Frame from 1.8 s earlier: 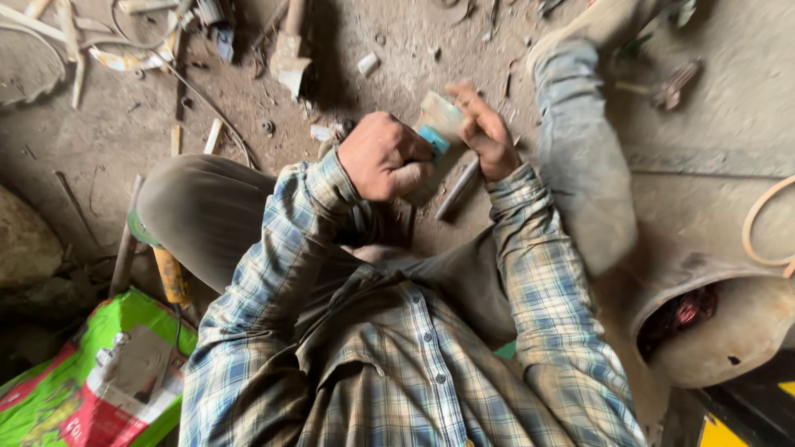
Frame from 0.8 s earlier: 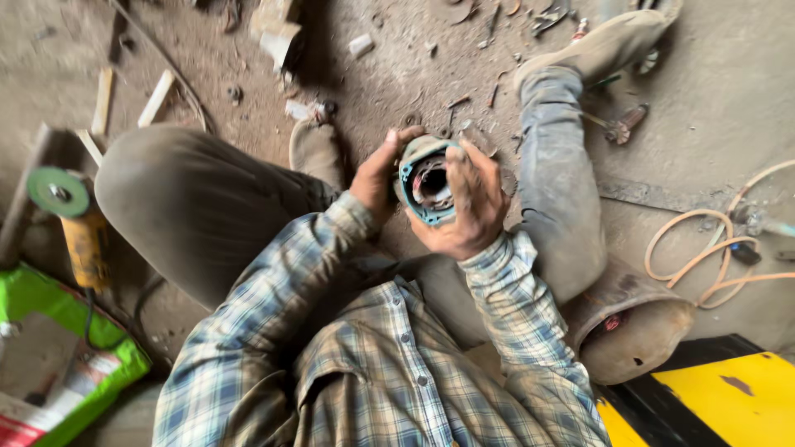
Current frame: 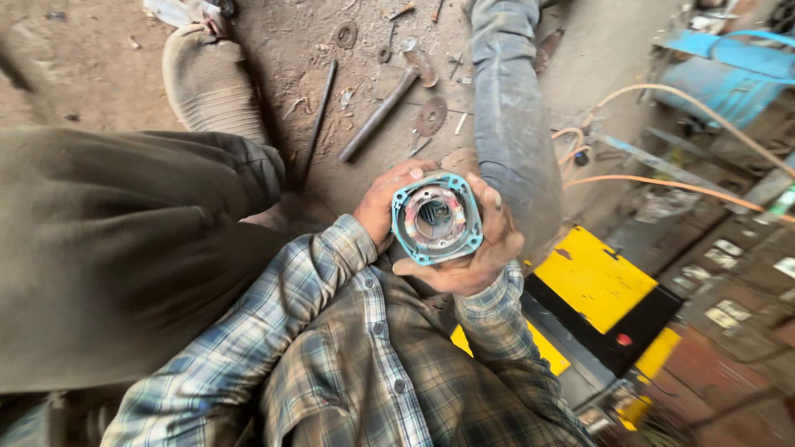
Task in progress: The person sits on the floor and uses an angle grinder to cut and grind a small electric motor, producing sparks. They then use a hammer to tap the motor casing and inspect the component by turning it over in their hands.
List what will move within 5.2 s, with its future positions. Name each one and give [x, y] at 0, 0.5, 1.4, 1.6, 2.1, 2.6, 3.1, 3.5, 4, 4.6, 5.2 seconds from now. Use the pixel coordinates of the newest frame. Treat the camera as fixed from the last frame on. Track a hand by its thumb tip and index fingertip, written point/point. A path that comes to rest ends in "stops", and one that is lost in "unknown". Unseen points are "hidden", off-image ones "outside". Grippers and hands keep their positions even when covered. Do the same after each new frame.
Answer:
grey vented electric motor housing: [436, 219] [438, 203] [429, 227] [435, 223] [442, 224] [434, 242] [426, 245] [427, 249] [411, 234] [454, 216] [405, 194]
left hand: [414, 173]/[436, 170] [426, 183]/[438, 167] [426, 183]/[451, 178] [429, 181]/[451, 178] [432, 184]/[450, 187] [432, 202]/[456, 195] [431, 202]/[460, 198] [424, 209]/[453, 217] [373, 187]/[391, 186] [373, 152]/[379, 137] [372, 156]/[381, 144]
right hand: [397, 264]/[491, 193] [408, 253]/[530, 208] [405, 283]/[535, 212] [411, 280]/[539, 197] [417, 278]/[541, 192] [408, 290]/[541, 233] [405, 282]/[531, 237] [426, 291]/[549, 218] [410, 299]/[524, 235] [488, 236]/[493, 190] [388, 243]/[458, 180]

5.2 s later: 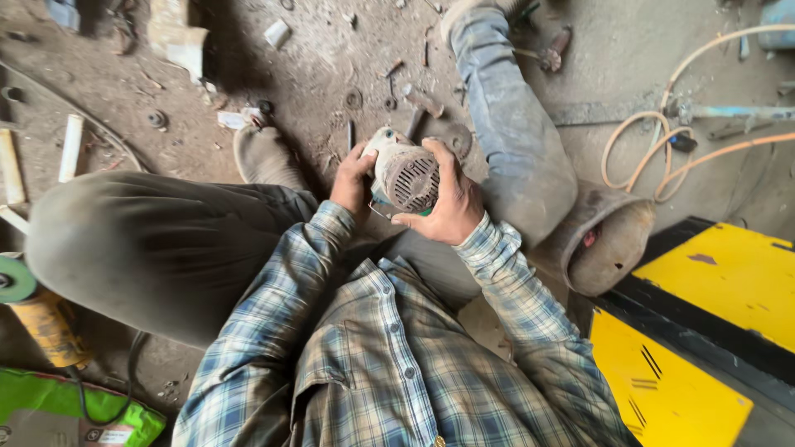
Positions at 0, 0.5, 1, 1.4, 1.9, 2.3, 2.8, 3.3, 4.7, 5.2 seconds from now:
grey vented electric motor housing: [404, 175] [350, 101] [322, 84] [381, 89] stops
yellow angle grinder with green disc: [41, 318] [41, 318] [41, 318] [41, 318] [41, 318] outside outside outside [598, 132] [564, 103]
left hand: [372, 154]/[383, 145] [304, 123]/[278, 103] [341, 132]/[322, 110] [379, 207]/[386, 186] [38, 295]/outside [72, 307]/outside [94, 316]/[42, 339] [59, 413]/[27, 377] [527, 273]/[552, 198] [510, 206]/[521, 203]
right hand: [396, 220]/[432, 140] [339, 128]/[374, 67] [334, 116]/[356, 58] [358, 103]/[375, 67] [508, 71]/[527, 43] [683, 185]/[698, 173] [670, 230]/[685, 220] [761, 392]/[762, 324] [601, 200]/[598, 137] [544, 145]/[542, 125]

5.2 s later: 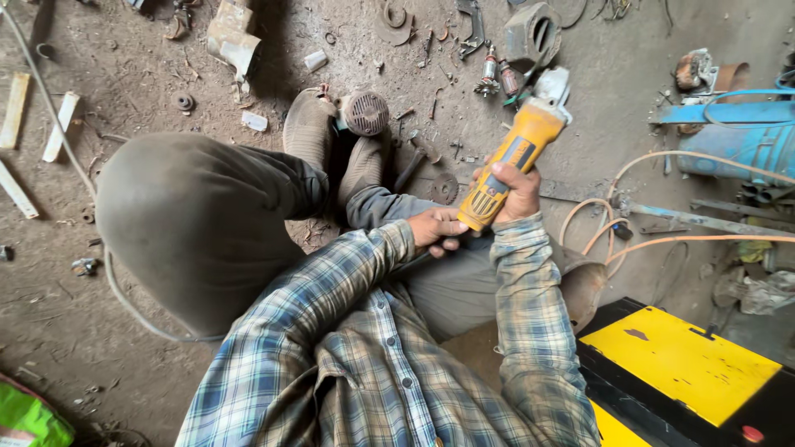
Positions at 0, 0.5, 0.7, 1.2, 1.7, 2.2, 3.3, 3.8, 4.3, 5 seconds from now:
yellow angle grinder with green disc: [515, 155] [469, 142] [424, 154] [419, 154] [423, 142] [424, 141] [423, 137] [428, 142] [452, 173] [444, 177]
left hand: [465, 227]/[474, 227] [444, 194]/[450, 166] [436, 161]/[437, 157] [431, 154]/[423, 160] [436, 141]/[425, 153] [438, 140]/[424, 155] [440, 133]/[419, 151] [445, 140]/[419, 155] [469, 181]/[437, 179] [462, 183]/[430, 184]
right hand: [500, 167]/[499, 154] [454, 160]/[461, 146] [424, 171]/[428, 154] [418, 166]/[423, 152] [420, 159]/[419, 141] [426, 156]/[426, 140] [425, 149]/[422, 143] [435, 151]/[431, 148] [466, 177]/[454, 176] [451, 184]/[448, 180]

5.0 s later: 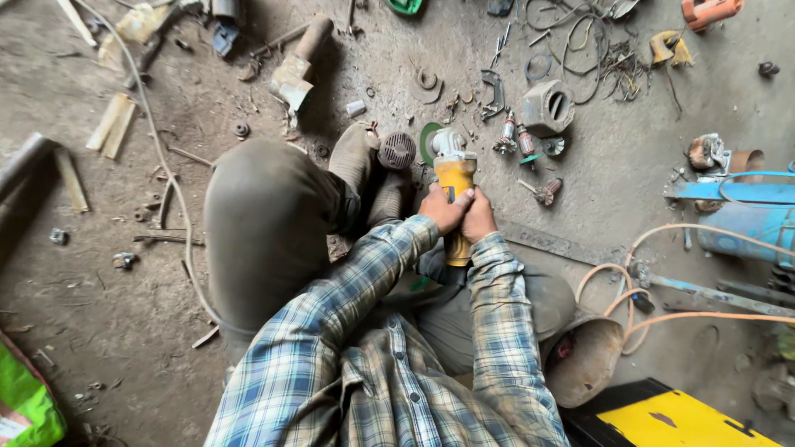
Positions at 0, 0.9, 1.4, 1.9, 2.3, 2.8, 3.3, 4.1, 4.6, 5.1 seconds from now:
yellow angle grinder with green disc: [455, 186] [440, 171] [441, 173] [440, 178] [443, 181] [449, 171] [447, 171] [450, 165] stops
left hand: [470, 192]/[440, 194] [454, 170]/[433, 181] [456, 173]/[429, 184] [456, 178]/[433, 188] [456, 182]/[432, 193] [460, 171]/[454, 180] [460, 166]/[435, 183] [466, 159]/[442, 176] [464, 162]/[441, 181] [464, 152]/[443, 173]
right hand: [459, 196]/[457, 192] [448, 174]/[442, 171] [449, 176]/[441, 174] [449, 186]/[448, 184] [448, 190]/[446, 188] [452, 176]/[461, 173] [450, 183]/[452, 173] [452, 182]/[447, 173] [455, 184]/[453, 173] [458, 179]/[451, 171]

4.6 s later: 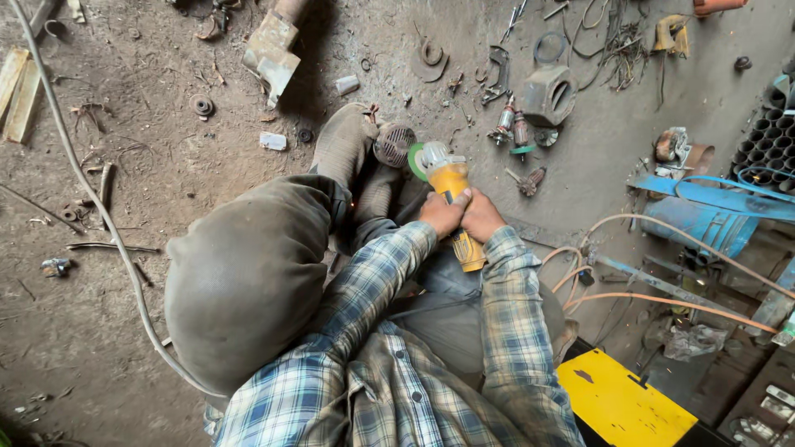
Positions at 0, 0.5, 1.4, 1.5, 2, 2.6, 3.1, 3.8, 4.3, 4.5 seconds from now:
left hand: [466, 192]/[435, 200] [469, 183]/[440, 193] [474, 191]/[438, 194] [475, 193]/[436, 195] [472, 190]/[441, 200] [468, 185]/[439, 194] [477, 191]/[448, 200] [473, 184]/[451, 192] [468, 190]/[435, 192] [473, 196]/[443, 198]

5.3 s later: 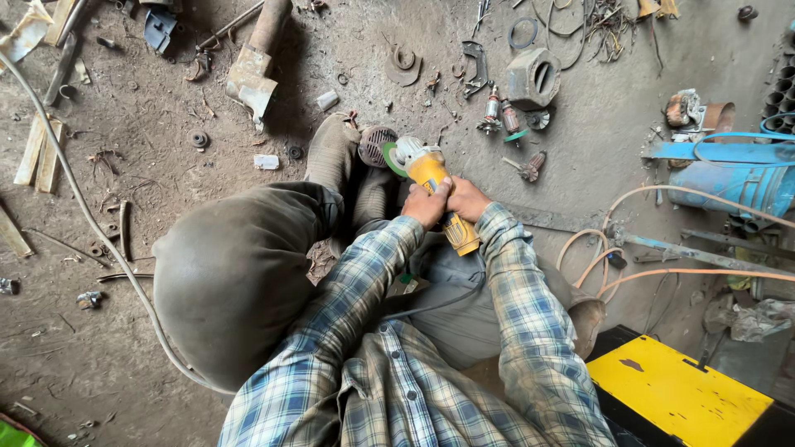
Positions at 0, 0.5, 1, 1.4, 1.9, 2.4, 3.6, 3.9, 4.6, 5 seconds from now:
yellow angle grinder with green disc: [434, 181] [437, 185] [525, 213] [572, 214] [563, 202] [541, 205] [421, 200] [429, 200] [427, 194] [434, 190]
left hand: [447, 180]/[421, 193] [450, 185]/[436, 194] [407, 193]/[386, 175] [365, 170]/[408, 144] [409, 160]/[368, 121] [374, 159]/[384, 110] [436, 203]/[421, 209] [443, 200]/[420, 209] [444, 195]/[418, 202] [450, 193]/[421, 200]
right hand: [440, 204]/[432, 188] [443, 208]/[436, 197] [508, 221]/[512, 210] [562, 218]/[550, 208] [553, 208]/[546, 201] [525, 216]/[528, 202] [425, 219]/[426, 199] [433, 212]/[432, 197] [433, 209]/[428, 197] [437, 205]/[433, 198]

